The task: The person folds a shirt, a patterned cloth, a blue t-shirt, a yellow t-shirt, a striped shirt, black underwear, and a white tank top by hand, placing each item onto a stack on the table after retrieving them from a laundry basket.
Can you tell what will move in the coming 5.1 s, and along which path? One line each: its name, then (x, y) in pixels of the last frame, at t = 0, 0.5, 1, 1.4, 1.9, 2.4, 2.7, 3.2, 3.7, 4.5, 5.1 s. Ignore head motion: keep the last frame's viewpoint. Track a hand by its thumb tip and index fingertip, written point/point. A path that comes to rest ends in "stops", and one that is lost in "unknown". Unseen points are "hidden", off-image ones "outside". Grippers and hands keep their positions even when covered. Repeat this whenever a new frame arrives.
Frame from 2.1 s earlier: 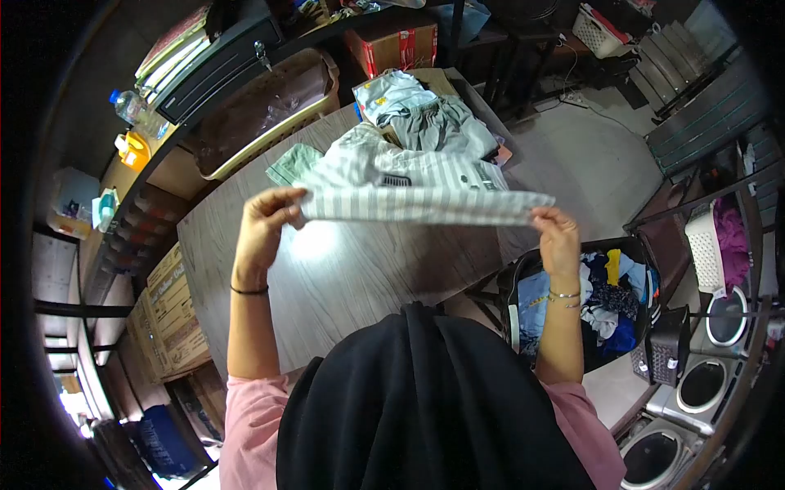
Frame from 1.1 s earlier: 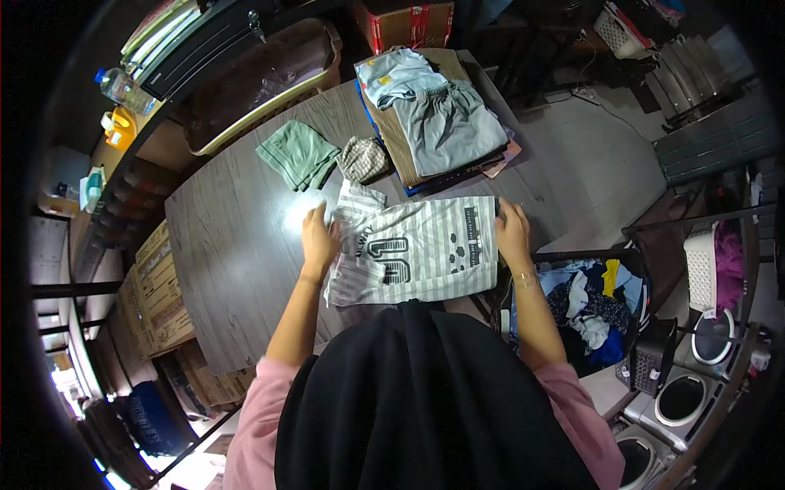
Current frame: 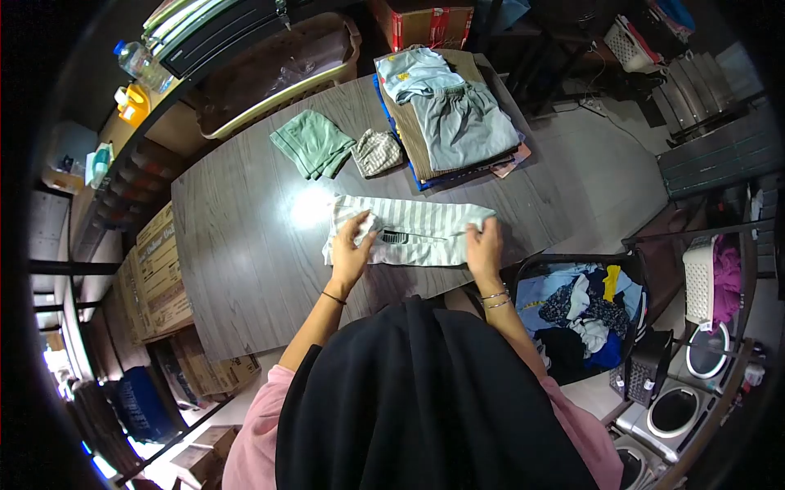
grey and white striped t-shirt: (411, 232) (377, 232) (370, 214) (443, 66) (441, 73) (435, 69) stops
small white and dark sock: (579, 294) (579, 294) (579, 294) hidden hidden hidden hidden (586, 290) (579, 290) (374, 221) (374, 221)
blue patterned garment: (584, 307) (584, 307) (584, 307) (584, 307) (584, 307) (584, 307) (584, 307) (584, 307) (584, 307) (594, 288) (621, 302)
left hand: (373, 231)/(366, 210) (343, 243)/(345, 217) (348, 231)/(357, 212) (391, 15)/(430, 32) (422, 75)/(403, 49) (445, 79)/(415, 61) (435, 126)/(424, 93) (494, 253)/(516, 223) (578, 296)/(582, 287) (535, 295)/(550, 267) (604, 289)/(617, 278)
right hand: (469, 226)/(478, 224) (391, 239)/(414, 214) (381, 232)/(396, 209) (489, 63)/(493, 56) (482, 81)/(493, 66) (453, 72)/(467, 55) (573, 231)/(580, 223) (577, 298)/(579, 304) (574, 302)/(576, 303) (609, 307)/(620, 301) (654, 289)/(660, 279)

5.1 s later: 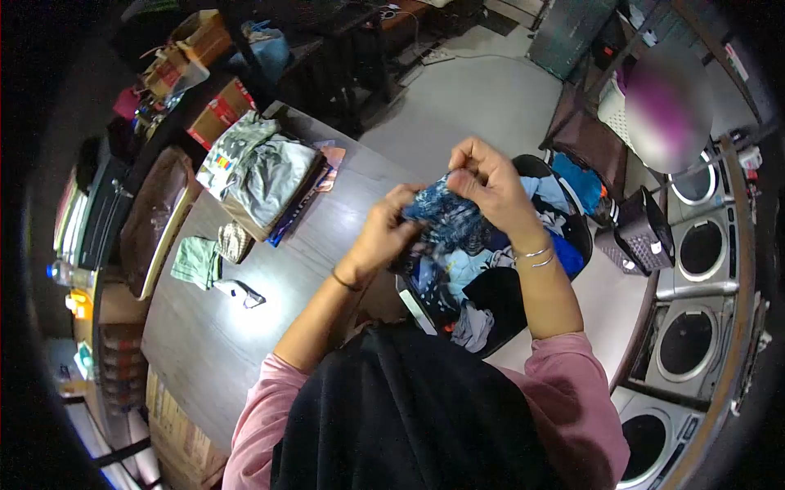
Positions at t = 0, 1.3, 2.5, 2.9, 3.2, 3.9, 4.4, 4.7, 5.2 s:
small white and dark sock: (239, 293) (239, 293) (239, 293) (239, 293) (237, 293) (210, 308) (187, 321) stops
blue patterned garment: (444, 223) (278, 279) (254, 282) (295, 266) (309, 273) (224, 284) (270, 254) (265, 266) (238, 266)
left hand: (423, 223)/(426, 203) (213, 268)/(209, 251) (209, 243)/(215, 230) (283, 295)/(294, 279) (263, 306)/(248, 293) (187, 277)/(190, 280) (294, 305)/(290, 291) (258, 308)/(252, 261) (270, 334)/(257, 299)
right hand: (445, 184)/(454, 167) (313, 225)/(311, 230) (271, 217)/(265, 220) (268, 262)/(260, 256) (269, 271)/(261, 264) (232, 240)/(224, 230) (266, 277)/(260, 268) (262, 283)/(257, 276) (238, 300)/(228, 297)

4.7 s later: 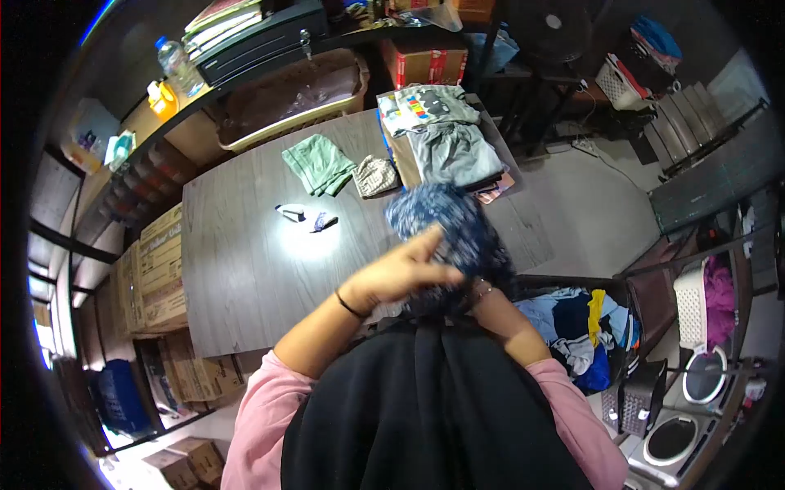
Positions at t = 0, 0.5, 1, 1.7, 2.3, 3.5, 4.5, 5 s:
blue patterned garment: (450, 235) (436, 218) (416, 244) (401, 226) (411, 219) (412, 209) (378, 248) (374, 255)
left hand: (456, 273)/(463, 228) (461, 304)/(474, 268) (368, 247)/(356, 232) (346, 280)/(349, 257) (348, 262)/(355, 252) (338, 208)/(339, 193) (332, 306)/(330, 298) (326, 228)/(321, 212)
right hand: (420, 242)/(414, 232) (411, 245)/(397, 234) (517, 245)/(514, 244) (416, 293)/(423, 281) (455, 254)/(458, 245) (465, 238)/(462, 224) (456, 270)/(453, 256) (381, 191)/(385, 187)

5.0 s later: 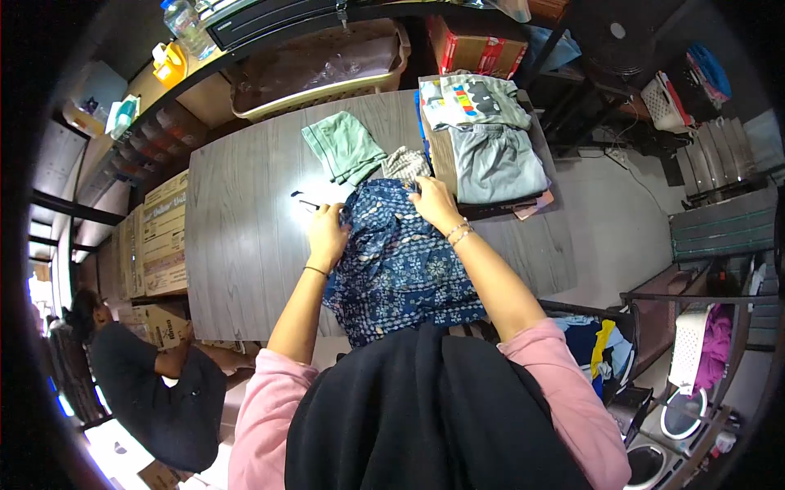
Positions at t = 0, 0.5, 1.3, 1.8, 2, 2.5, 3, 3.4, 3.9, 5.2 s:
blue patterned garment: (395, 263) (401, 259) (404, 270) (408, 271) (404, 271) (404, 270) (404, 280) (408, 270) (423, 248) (405, 267)
left hand: (345, 226)/(342, 207) (313, 223)/(316, 216) (368, 249)/(362, 220) (341, 290)/(342, 282) (332, 282)/(331, 268) (354, 337)/(354, 316) (333, 283)/(336, 278) (359, 239)/(349, 226) (344, 280)/(354, 272) (382, 264)/(398, 254)
right hand: (412, 192)/(417, 188) (451, 191)/(451, 181) (460, 239)/(469, 219) (478, 276)/(473, 272) (479, 263)/(476, 253) (449, 326)/(460, 293) (493, 282)/(488, 274) (478, 260)/(479, 251) (514, 268)/(505, 266) (427, 281)/(435, 267)

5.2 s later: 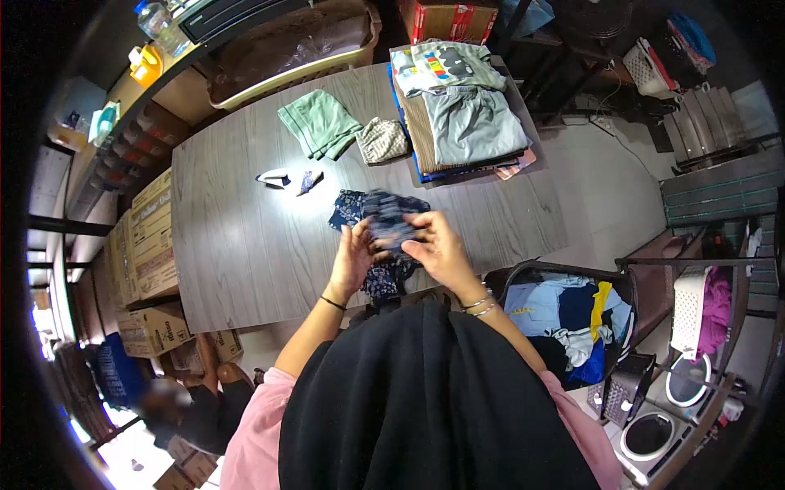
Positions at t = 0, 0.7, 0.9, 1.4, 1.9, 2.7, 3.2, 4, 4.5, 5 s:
blue patterned garment: (384, 229) (374, 214) (381, 215) (396, 218) (393, 230) (389, 231) (374, 238) (375, 240) (384, 239) (376, 239)
left hand: (361, 229)/(377, 219) (345, 209)/(368, 209) (378, 234)/(386, 209) (329, 226)/(323, 198) (349, 239)/(348, 216) (350, 231)/(349, 207) (397, 228)/(410, 204) (410, 216)/(409, 207) (391, 220)/(388, 217) (419, 265)/(417, 242)
right hand: (406, 240)/(415, 226) (386, 265)/(380, 254) (376, 240)/(404, 210) (460, 213)/(465, 197) (436, 194)/(452, 183) (431, 196)/(446, 186) (444, 232)/(436, 221) (437, 199)/(439, 204) (440, 211)/(440, 198) (447, 240)/(468, 235)

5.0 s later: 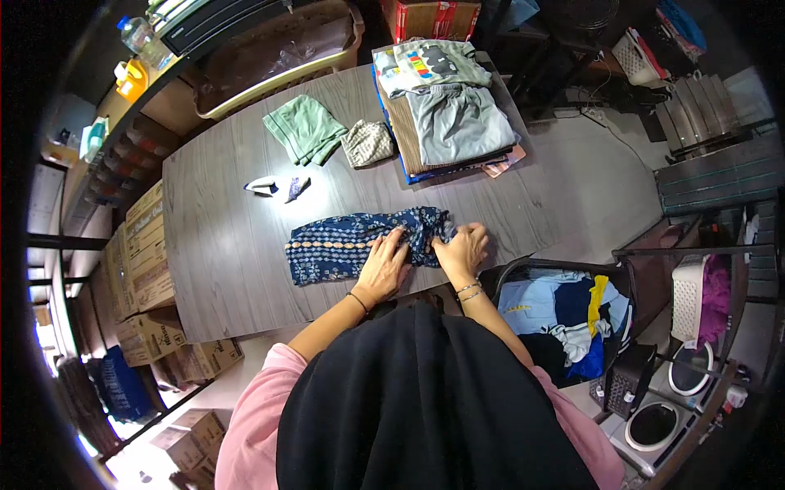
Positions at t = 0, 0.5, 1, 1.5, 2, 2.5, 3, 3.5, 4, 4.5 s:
blue patterned garment: (365, 243) (368, 243) (352, 241) (354, 230) (423, 78) (414, 88) (432, 117) stops
navy blue garment: (573, 301) (573, 301) (573, 301) (573, 301) (573, 301) (573, 301) (573, 301) (579, 303) (568, 278) (479, 220)
left hand: (409, 267)/(406, 244) (381, 250)/(382, 232) (333, 264)/(317, 236) (344, 235)/(346, 237) (423, 110)/(391, 67) (445, 115)/(442, 86) (438, 182)/(445, 144) (534, 312)/(564, 276) (593, 265)/(597, 259) (372, 172)/(390, 150)
right hand: (437, 241)/(458, 235) (403, 236)/(397, 225) (361, 271)/(363, 235) (372, 239)/(374, 210) (457, 106)/(444, 80) (435, 116)/(448, 93) (560, 280)/(571, 277) (575, 321)/(575, 323) (577, 322)/(580, 306) (563, 240)/(550, 249)

